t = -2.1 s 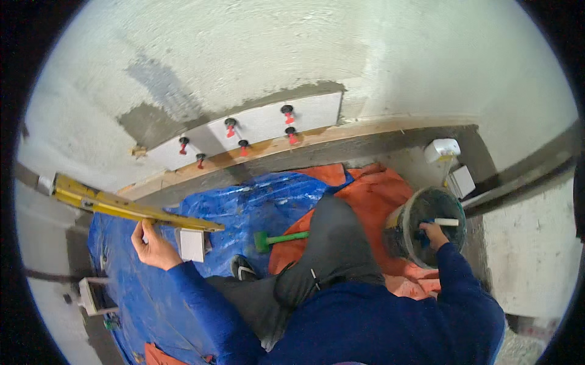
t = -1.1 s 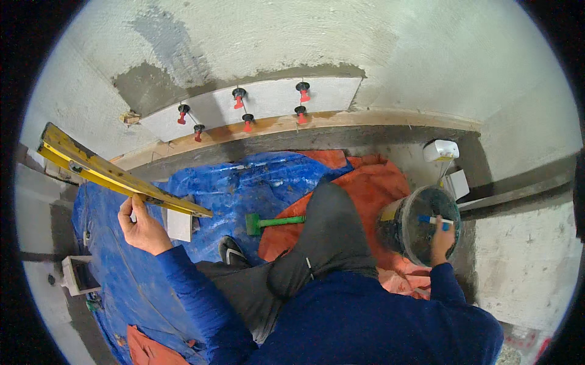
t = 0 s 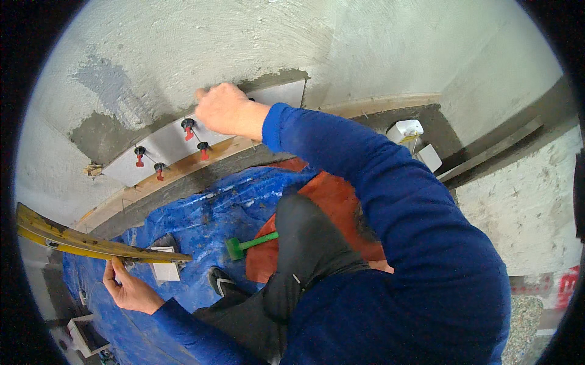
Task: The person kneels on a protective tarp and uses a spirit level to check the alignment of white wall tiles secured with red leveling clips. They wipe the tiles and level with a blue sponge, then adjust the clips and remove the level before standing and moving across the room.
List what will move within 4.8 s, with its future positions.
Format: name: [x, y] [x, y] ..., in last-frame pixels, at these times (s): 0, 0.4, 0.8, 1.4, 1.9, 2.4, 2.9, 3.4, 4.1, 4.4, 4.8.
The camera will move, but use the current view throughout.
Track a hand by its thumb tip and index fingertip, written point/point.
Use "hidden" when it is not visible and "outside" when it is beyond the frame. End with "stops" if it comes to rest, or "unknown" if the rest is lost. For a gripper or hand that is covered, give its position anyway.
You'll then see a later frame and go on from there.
yellow Stanley spirit level: [99, 249] [99, 243] [104, 242] [112, 255] [120, 256] [124, 258] [128, 263] [125, 260] [122, 261] [117, 255] [109, 256]
blue sponge: [226, 103] [240, 101] [284, 87] [373, 105] [322, 120] [319, 108] [300, 107] [371, 75] [322, 106] [305, 137] [367, 134]
left hand: [113, 260]/[111, 259] [114, 256]/[112, 255] [114, 254]/[114, 253] [110, 263]/[108, 263] [114, 261]/[111, 258] [113, 261]/[112, 260] [115, 267]/[114, 265] [116, 265]/[114, 261] [120, 267]/[120, 265] [124, 264]/[123, 262] [91, 269]/[92, 265]
right hand: [209, 117]/[212, 111] [247, 101]/[249, 95] [285, 90]/[286, 88] [336, 110]/[338, 101] [298, 122]/[302, 118] [300, 112]/[301, 112] [288, 97]/[288, 100] [351, 64]/[356, 61] [297, 116]/[304, 110] [291, 148]/[294, 140] [365, 155]/[373, 142]

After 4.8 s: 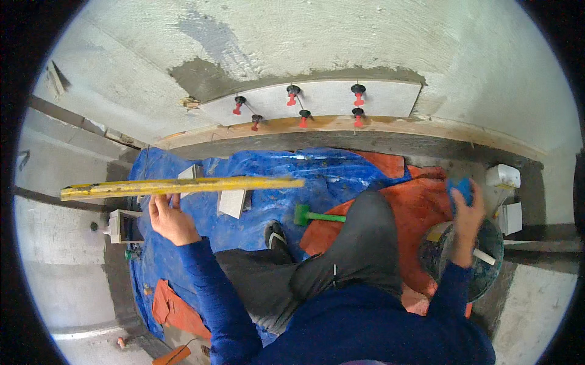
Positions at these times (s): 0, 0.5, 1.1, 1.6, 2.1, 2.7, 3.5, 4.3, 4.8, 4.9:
yellow Stanley spirit level: [181, 186] [283, 117] [277, 119] [300, 150] [396, 206] [414, 214] [517, 222] [527, 211] [551, 216] [549, 217]
blue sponge: [460, 191] [460, 290] [460, 290] [460, 290] [446, 277] [444, 306] [464, 361] [508, 337] hidden hidden
left hand: [159, 192]/[161, 187] [227, 124]/[229, 121] [241, 125]/[235, 105] [239, 144]/[270, 119] [292, 171]/[353, 160] [420, 198]/[413, 165] [550, 233]/[539, 165] [543, 214]/[536, 196] [551, 236]/[553, 215] [550, 237]/[550, 217]
right hand: [457, 193]/[470, 182] [471, 225]/[487, 206] [440, 157]/[444, 150] [458, 257]/[465, 252] [423, 248]/[440, 244] [418, 264]/[429, 252] [455, 269]/[458, 266] [511, 266]/[514, 253] unknown

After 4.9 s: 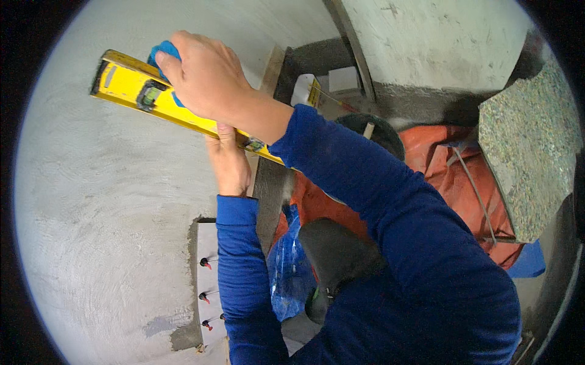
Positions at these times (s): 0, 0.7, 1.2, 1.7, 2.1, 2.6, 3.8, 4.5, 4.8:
yellow Stanley spirit level: [212, 126] [211, 152] [213, 155] [221, 138] [216, 132] [202, 136] [198, 158] [265, 188] [219, 197]
blue sponge: [165, 58] [358, 168] [362, 158] [353, 152] [199, 70] [231, 139] [299, 154] [250, 182] [331, 192]
left hand: [220, 121]/[226, 109] [190, 142]/[196, 131] [189, 152]/[196, 138] [198, 143]/[207, 134] [201, 134]/[205, 127] [192, 136]/[195, 125] [177, 163]/[176, 151] [227, 189]/[237, 168] [168, 225]/[178, 194]
right hand: [162, 65]/[176, 62] [355, 175]/[352, 167] [370, 177]/[371, 165] [340, 145]/[347, 144] [188, 80]/[195, 53] [232, 134]/[234, 127] [292, 143]/[299, 136] [249, 180]/[247, 172] [330, 186]/[328, 178]

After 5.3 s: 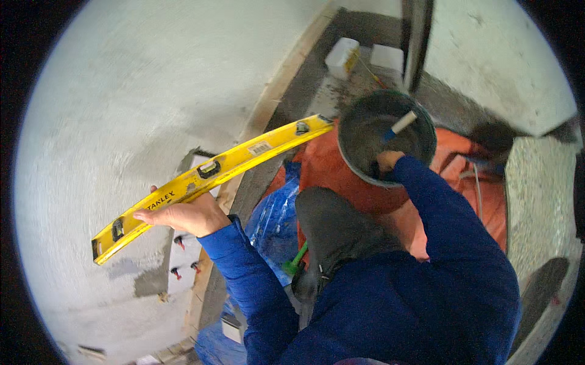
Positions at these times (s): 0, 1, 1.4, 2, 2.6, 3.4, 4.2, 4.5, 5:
yellow Stanley spirit level: [206, 177] [180, 197] [176, 202] [181, 203] [180, 205] [171, 202] stops
blue sponge: [376, 169] hidden hidden hidden hidden hidden hidden hidden [406, 110]
left hand: [136, 222]/[144, 188] [172, 243]/[173, 237] [172, 246]/[171, 245] [176, 241]/[175, 241] [180, 237]/[184, 238] [235, 287]/[243, 292] [294, 268]/[293, 270] [308, 253]/[305, 254] [306, 249]/[304, 249]
right hand: [380, 169]/[383, 167] [236, 89]/[231, 78] [219, 106]/[215, 96] [218, 111]/[214, 102] [219, 110]/[217, 102] [378, 94]/[382, 91] [399, 128]/[399, 130] [399, 131]/[398, 132] [398, 108]/[396, 101]

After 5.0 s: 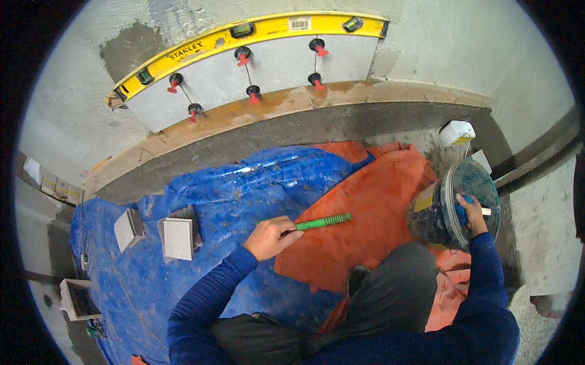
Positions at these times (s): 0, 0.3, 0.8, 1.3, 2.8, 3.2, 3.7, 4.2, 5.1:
blue sponge: [464, 208] [468, 207] hidden hidden [245, 30] [236, 32] [245, 29] [247, 31] [431, 165]
left hand: [299, 235]/[293, 233] [299, 139]/[292, 135] [86, 146]/[93, 131] [60, 180]/[65, 164] [217, 75]/[215, 50] [220, 72]/[216, 50] [222, 69]/[216, 49] [222, 70]/[215, 49] [249, 153]/[247, 140]
right hand: [461, 200]/[462, 195] [465, 203]/[467, 193] [466, 194]/[470, 198] [465, 205]/[471, 210] [251, 33]/[255, 28] [240, 31]/[241, 27] [244, 31]/[248, 22] [240, 29]/[246, 18] [446, 221]/[452, 212]

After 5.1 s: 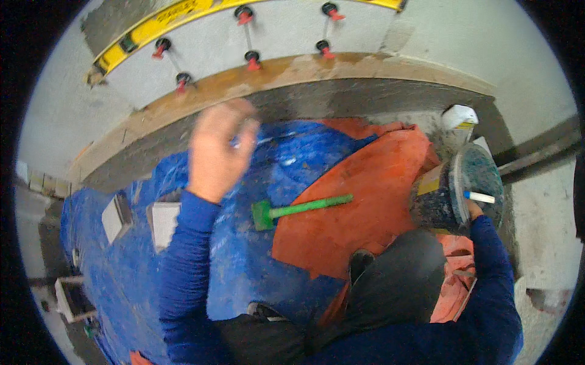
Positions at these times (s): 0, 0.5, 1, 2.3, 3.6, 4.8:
blue sponge: [444, 150] [469, 199] [490, 191] [271, 139] [245, 86] [185, 111]
left hand: [249, 127]/[246, 112] [406, 195]/[408, 185] [486, 170]/[483, 176] [270, 132]/[269, 123] [244, 75]/[233, 75] [188, 105]/[177, 113]
right hand: [449, 206]/[454, 198] [463, 192]/[462, 192] [487, 187]/[496, 179] [504, 194]/[504, 186] [488, 188]/[488, 186] [490, 156]/[494, 151]

